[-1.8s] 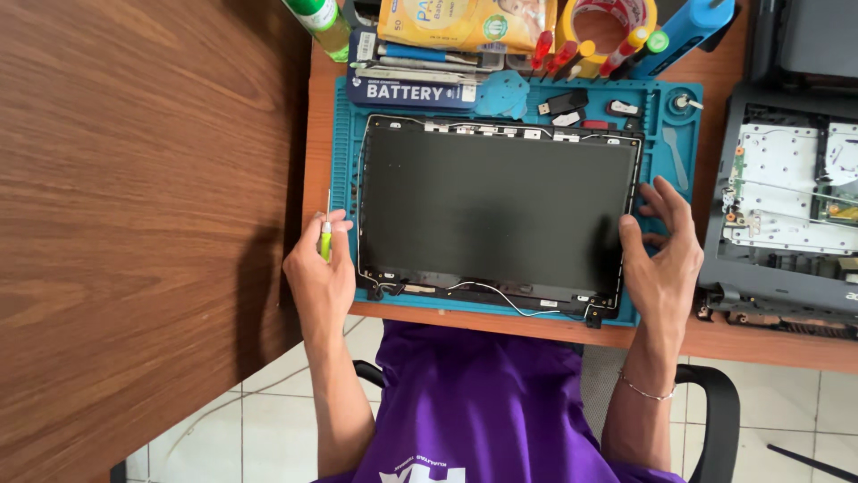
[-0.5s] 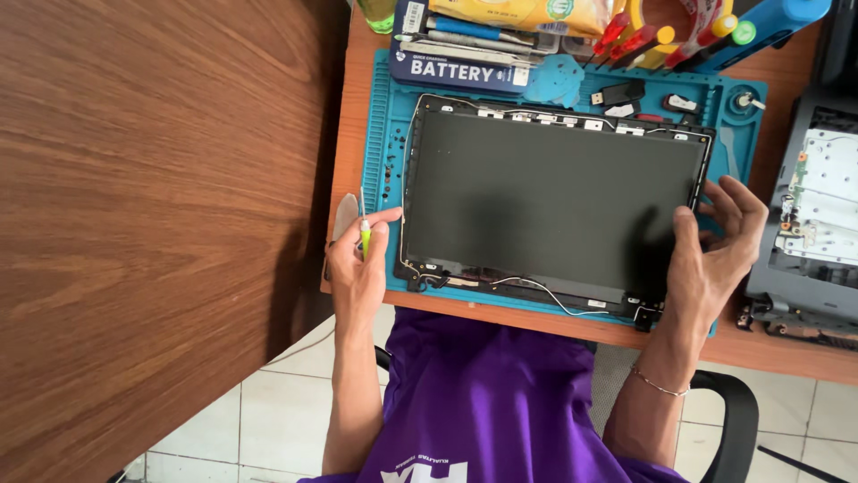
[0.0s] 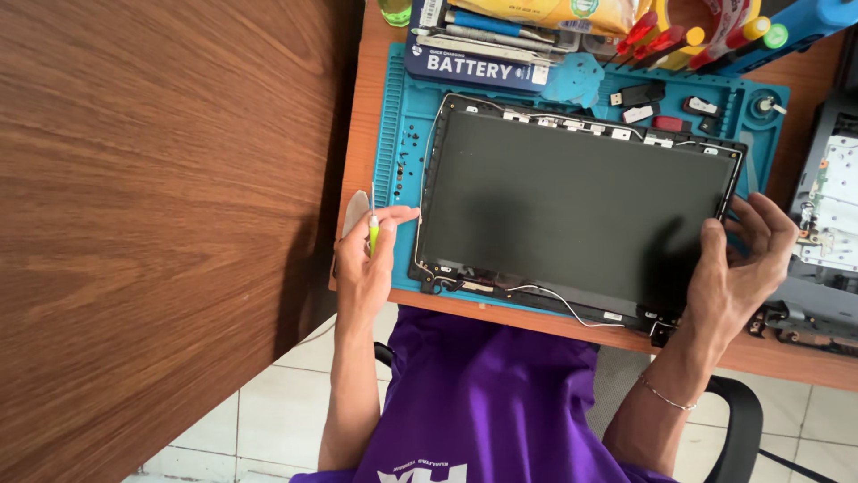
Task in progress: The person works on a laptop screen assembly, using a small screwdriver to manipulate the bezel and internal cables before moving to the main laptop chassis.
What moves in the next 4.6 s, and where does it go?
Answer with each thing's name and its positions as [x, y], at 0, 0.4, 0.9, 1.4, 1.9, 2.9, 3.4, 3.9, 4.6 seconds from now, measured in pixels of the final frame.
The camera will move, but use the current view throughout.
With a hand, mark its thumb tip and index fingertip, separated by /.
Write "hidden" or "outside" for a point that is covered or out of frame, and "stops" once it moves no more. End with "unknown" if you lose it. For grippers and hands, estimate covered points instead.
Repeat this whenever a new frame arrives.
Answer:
small lime-green screwdriver: [373, 229] [390, 228] [399, 223] [394, 232] [395, 245] [396, 221] [393, 222] [378, 206] [395, 220]
thin white antenna cable: [424, 188] [415, 192] [418, 206] [416, 199] [417, 190] [421, 185] [417, 186] [397, 183] [412, 184]
left hand: [388, 220]/[408, 215] [409, 220]/[410, 203] [413, 215]/[412, 206] [410, 225]/[404, 218] [418, 241]/[409, 230] [416, 207]/[413, 216] [416, 227]/[410, 225] [396, 202]/[393, 199] [408, 214]/[409, 202]
right hand: [708, 229]/[751, 203] [699, 229]/[739, 201] [700, 229]/[743, 201] [702, 231]/[742, 203] [715, 221]/[753, 195] [736, 228]/[749, 208] [737, 226]/[749, 206] [733, 219]/[743, 204] [731, 223]/[743, 207]

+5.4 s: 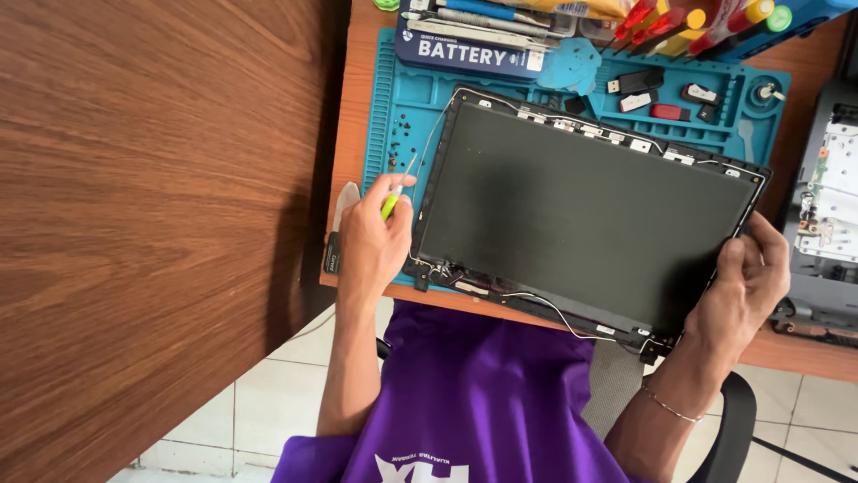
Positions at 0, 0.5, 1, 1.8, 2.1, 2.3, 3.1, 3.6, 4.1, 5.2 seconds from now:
black laptop screen assembly: [585, 220] [585, 222] [584, 219] [589, 220] [595, 220] [591, 220] [593, 221] [579, 212] [579, 202] [624, 210]
small lime-green screwdriver: [391, 201] [400, 194] [376, 170] [378, 126] [371, 135] [373, 123] [412, 205] [406, 200] [411, 192] [726, 129]
thin white antenna cable: [417, 172] [413, 149] [414, 173] [414, 173] [427, 172] [431, 166] [453, 130] stops
left hand: [403, 199]/[408, 181] [406, 195]/[408, 154] [390, 163]/[396, 156] [413, 156]/[379, 101] [422, 190]/[384, 83] [437, 170]/[380, 68] [431, 203]/[416, 200] [439, 201]/[412, 192] [437, 193]/[416, 185] [708, 119]/[719, 122]
right hand: [732, 238]/[744, 219] [734, 237]/[752, 221] [733, 238]/[745, 222] [737, 244]/[751, 225] [743, 244]/[759, 221] [736, 237]/[747, 219] [724, 232]/[747, 201] [705, 214]/[748, 188] [686, 212]/[746, 183] [717, 187]/[765, 151]

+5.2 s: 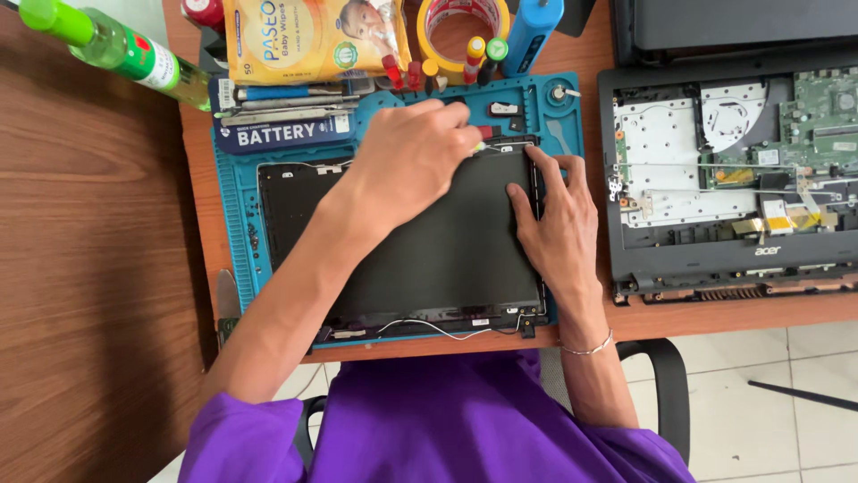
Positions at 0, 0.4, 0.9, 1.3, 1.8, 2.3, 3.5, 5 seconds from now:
black laptop screen assembly: [418, 244] [428, 240] [443, 264] stops
left hand: [456, 146]/[469, 144] [483, 139]/[473, 142] [505, 144]/[502, 144] [544, 141]/[545, 136] [536, 139]/[535, 133] [538, 141]/[541, 127] [547, 134]/[552, 134] [543, 143]/[548, 139]
right hand: [511, 189]/[532, 147] [512, 187]/[530, 147] [512, 187]/[535, 151] [518, 191]/[541, 158] [515, 189]/[538, 158] [517, 192]/[537, 160] [511, 196]/[543, 157] [513, 200]/[548, 160]

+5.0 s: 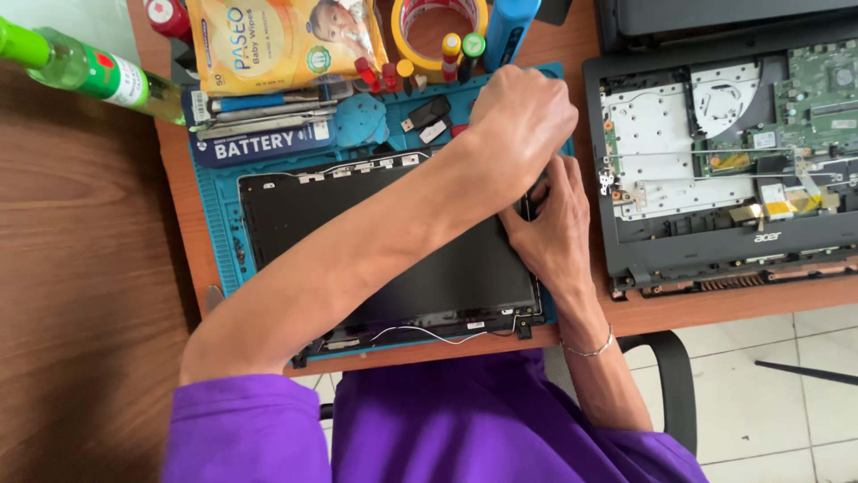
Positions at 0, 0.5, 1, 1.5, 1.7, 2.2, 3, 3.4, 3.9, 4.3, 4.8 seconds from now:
small lime-green screwdriver: hidden hidden hidden hidden hidden hidden hidden hidden hidden [411, 188] [232, 319]
left hand: [526, 140]/[531, 135] [519, 150]/[529, 139] [533, 148]/[539, 142] [525, 155]/[534, 135] [520, 156]/[530, 133] [514, 152]/[527, 134] [515, 148]/[520, 134] [514, 144]/[516, 132] [484, 127]/[482, 130] [425, 188]/[409, 179] [245, 302]/[238, 293]
right hand: [499, 198]/[531, 157] [500, 197]/[530, 160] [502, 196]/[529, 154] [499, 192]/[529, 162] [499, 193]/[530, 161] [500, 195]/[531, 155] [502, 195]/[530, 160] [494, 199]/[526, 157] [497, 205]/[523, 145] [495, 206]/[517, 150] [482, 213]/[494, 163]

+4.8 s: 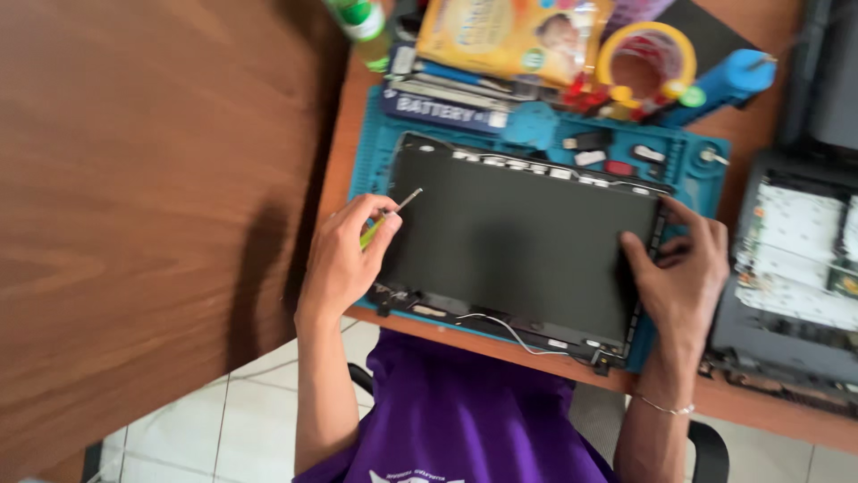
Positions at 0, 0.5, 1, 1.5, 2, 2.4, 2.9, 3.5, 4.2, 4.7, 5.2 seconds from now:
small lime-green screwdriver: [375, 228] [323, 241] [325, 239] [328, 238] [330, 236] [352, 189] [391, 146] [402, 129] hidden hidden hidden
left hand: [395, 219]/[390, 209] [335, 233]/[337, 216] [341, 246]/[354, 219] [341, 249]/[359, 215] [335, 239]/[341, 215] [346, 197]/[352, 177] [390, 148]/[387, 142] [389, 134]/[394, 130] [425, 117]/[418, 126] [438, 116]/[428, 122] [424, 115]/[427, 111]
right hand: [625, 241]/[665, 201] [624, 243]/[663, 209] [625, 239]/[662, 205] [624, 239]/[660, 202] [622, 235]/[661, 201] [622, 236]/[660, 203] [557, 240]/[581, 187] [448, 209]/[450, 149] stops

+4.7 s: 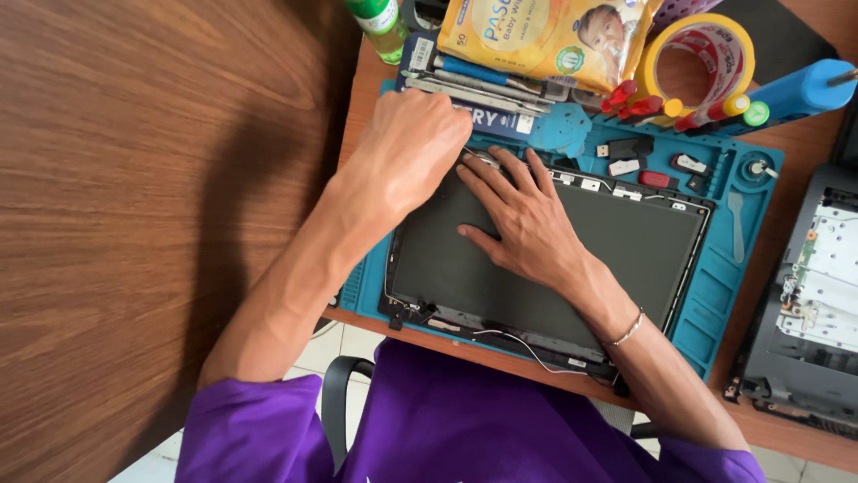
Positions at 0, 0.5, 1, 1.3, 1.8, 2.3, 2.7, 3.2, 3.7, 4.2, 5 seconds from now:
left hand: [452, 135]/[440, 143] [436, 133]/[439, 130] [438, 134]/[438, 138] [464, 133]/[458, 135] [427, 141]/[420, 126] [435, 128]/[432, 135] [455, 140]/[453, 137] [446, 134]/[449, 128] [447, 137]/[449, 134] [441, 139]/[446, 133] [451, 147]/[454, 140]

